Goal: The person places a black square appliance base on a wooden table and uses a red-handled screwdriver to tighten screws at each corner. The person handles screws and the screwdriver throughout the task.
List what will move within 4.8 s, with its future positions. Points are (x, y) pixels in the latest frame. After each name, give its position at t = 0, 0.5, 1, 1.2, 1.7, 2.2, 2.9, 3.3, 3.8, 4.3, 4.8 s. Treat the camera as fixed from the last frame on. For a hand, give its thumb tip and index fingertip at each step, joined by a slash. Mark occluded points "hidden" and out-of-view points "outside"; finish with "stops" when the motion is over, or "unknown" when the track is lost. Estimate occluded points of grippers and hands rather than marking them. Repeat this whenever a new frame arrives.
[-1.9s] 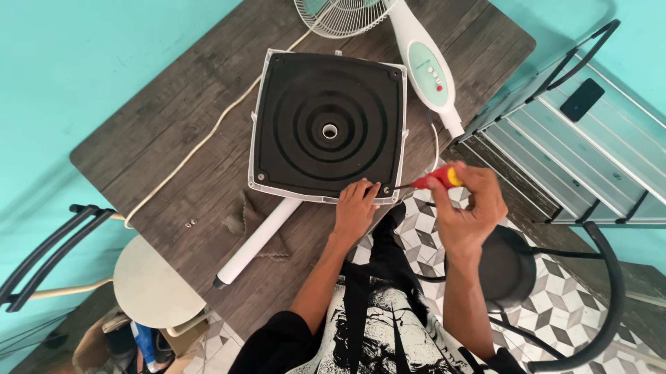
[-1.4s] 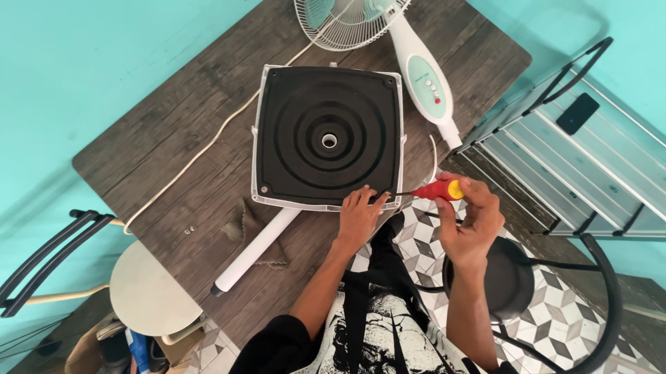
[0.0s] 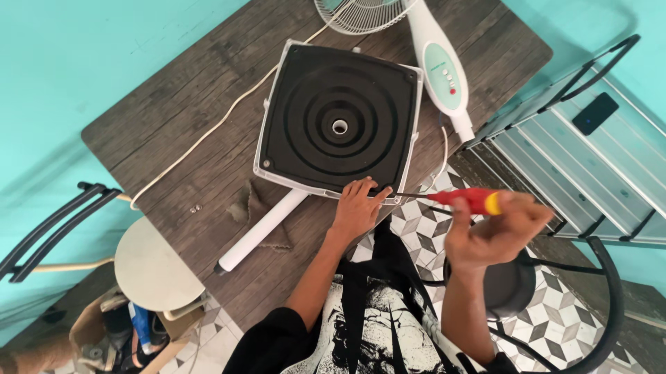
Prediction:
red-handled screwdriver: (456, 198) (436, 170) (373, 155) (336, 156) (287, 168) (287, 169) (405, 163) (444, 202) (434, 230) (449, 238) (464, 251)
black square fan base: (339, 125) (345, 126) (352, 124) (351, 125) (351, 135) stops
small metal screw: (198, 208) (198, 208) (198, 208) (198, 208) (198, 208) hidden hidden (305, 185) (354, 189) hidden hidden
left hand: (377, 205)/(389, 189) (380, 219)/(376, 202) (334, 213)/(326, 201) (302, 211)/(299, 198) (200, 227)/(196, 224) (203, 220)/(201, 216) (241, 202)/(236, 201) (308, 185)/(304, 182) (356, 194)/(355, 189) (397, 201)/(400, 201) (406, 209)/(410, 207)
right hand: (460, 196)/(502, 197) (462, 166)/(500, 156) (406, 137)/(436, 117) (364, 129)/(388, 109) (298, 138)/(322, 116) (295, 139)/(321, 117) (399, 121)/(405, 112) (427, 162)/(433, 161) (424, 188)/(425, 189) (448, 194)/(453, 202) (466, 209)/(472, 217)

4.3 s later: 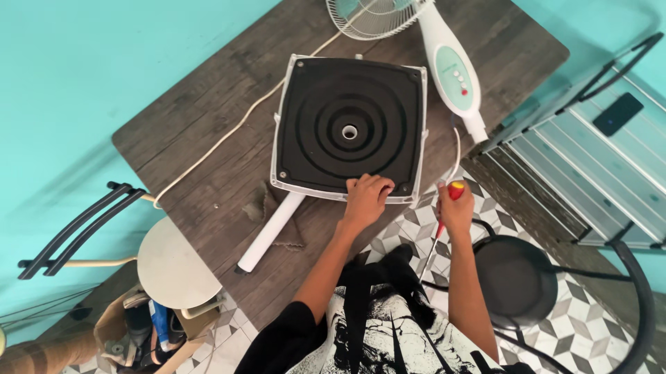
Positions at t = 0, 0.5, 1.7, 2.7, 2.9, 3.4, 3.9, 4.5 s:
red-handled screwdriver: (441, 226) (455, 238) (510, 176) (510, 169) (511, 169) (496, 158) (470, 157) (470, 165)
left hand: (388, 189)/(392, 189) (398, 197)/(402, 196) (409, 195)/(411, 190) (410, 189)/(410, 185) (409, 189)/(410, 185) (408, 189)/(409, 185) (412, 192)/(409, 184) (411, 210)/(406, 187)
right hand: (440, 183)/(446, 191) (458, 197)/(464, 205) (528, 174)/(545, 158) (537, 165)/(557, 152) (536, 163)/(556, 149) (500, 158)/(517, 129) (451, 165)/(477, 138) (452, 164)/(463, 143)

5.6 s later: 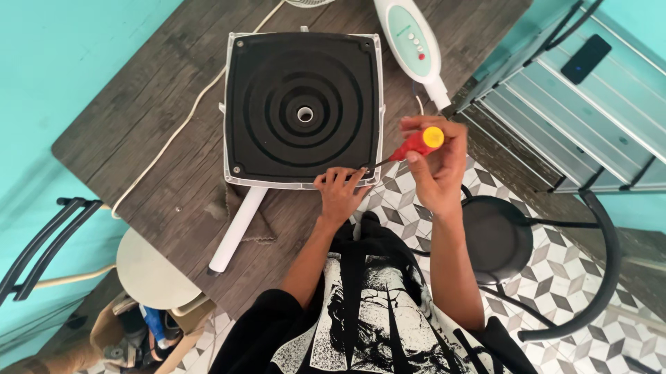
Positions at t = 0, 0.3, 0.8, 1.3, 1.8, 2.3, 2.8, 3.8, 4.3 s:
red-handled screwdriver: (411, 148) (418, 147) (417, 157) (405, 154) (394, 151) (395, 154) (408, 162) (408, 159) (403, 159)
right hand: (412, 151)/(432, 127) (415, 148)/(440, 116) (406, 145)/(443, 133) (409, 148)/(439, 137) (408, 155)/(417, 129) (412, 158)/(416, 119) (405, 156)/(433, 139) (401, 147)/(438, 143) (399, 156)/(434, 142)

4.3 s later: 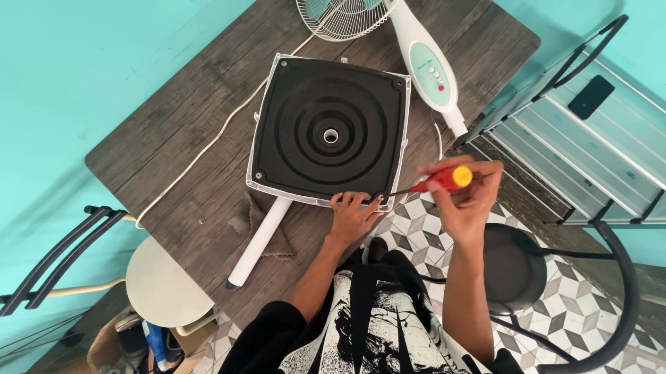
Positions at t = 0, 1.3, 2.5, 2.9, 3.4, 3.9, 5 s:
red-handled screwdriver: (433, 184) (412, 181) (426, 181) (430, 184) (422, 185) (417, 184) (409, 185)
right hand: (429, 181)/(462, 169) (415, 185)/(427, 163) (416, 177)/(445, 165) (419, 181)/(450, 169) (408, 186)/(436, 172) (410, 188)/(433, 170) (412, 190)/(432, 172)

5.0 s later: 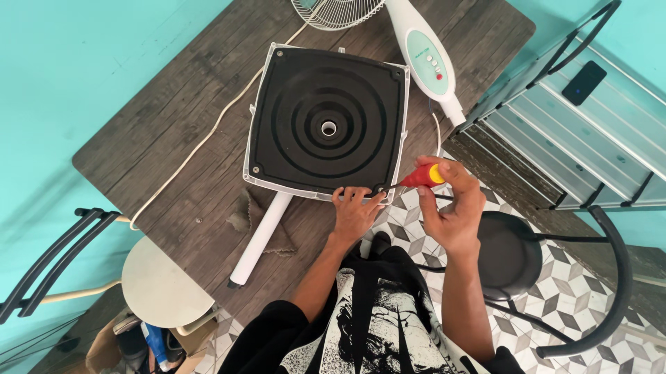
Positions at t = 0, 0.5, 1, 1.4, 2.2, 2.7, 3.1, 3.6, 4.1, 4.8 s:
red-handled screwdriver: (417, 178) (413, 174) (417, 171) (418, 175) (427, 173) (433, 173) (422, 176) (413, 177) (420, 176) (417, 184)
right hand: (420, 183)/(442, 164) (412, 182)/(434, 164) (406, 172)/(439, 162) (410, 178)/(443, 170) (414, 170)/(453, 171) (432, 179)/(461, 175) (408, 173)/(439, 165) (412, 179)/(426, 163) (419, 183)/(440, 159) (414, 192)/(437, 174)

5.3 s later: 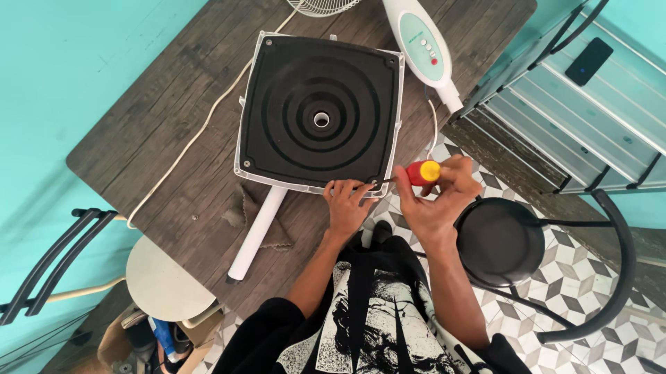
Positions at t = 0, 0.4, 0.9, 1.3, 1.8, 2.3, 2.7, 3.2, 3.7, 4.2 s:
red-handled screwdriver: (414, 175) (411, 166) (415, 169) (419, 168) (424, 162) (415, 165) (408, 163) (411, 166) (397, 173) (405, 174)
right hand: (393, 173)/(444, 170) (413, 171)/(433, 153) (400, 166)/(434, 158) (413, 172)/(443, 160) (416, 163)/(453, 151) (402, 165)/(442, 162) (410, 170)/(438, 160) (396, 166)/(428, 164) (398, 176)/(408, 160) (394, 161)/(417, 159)

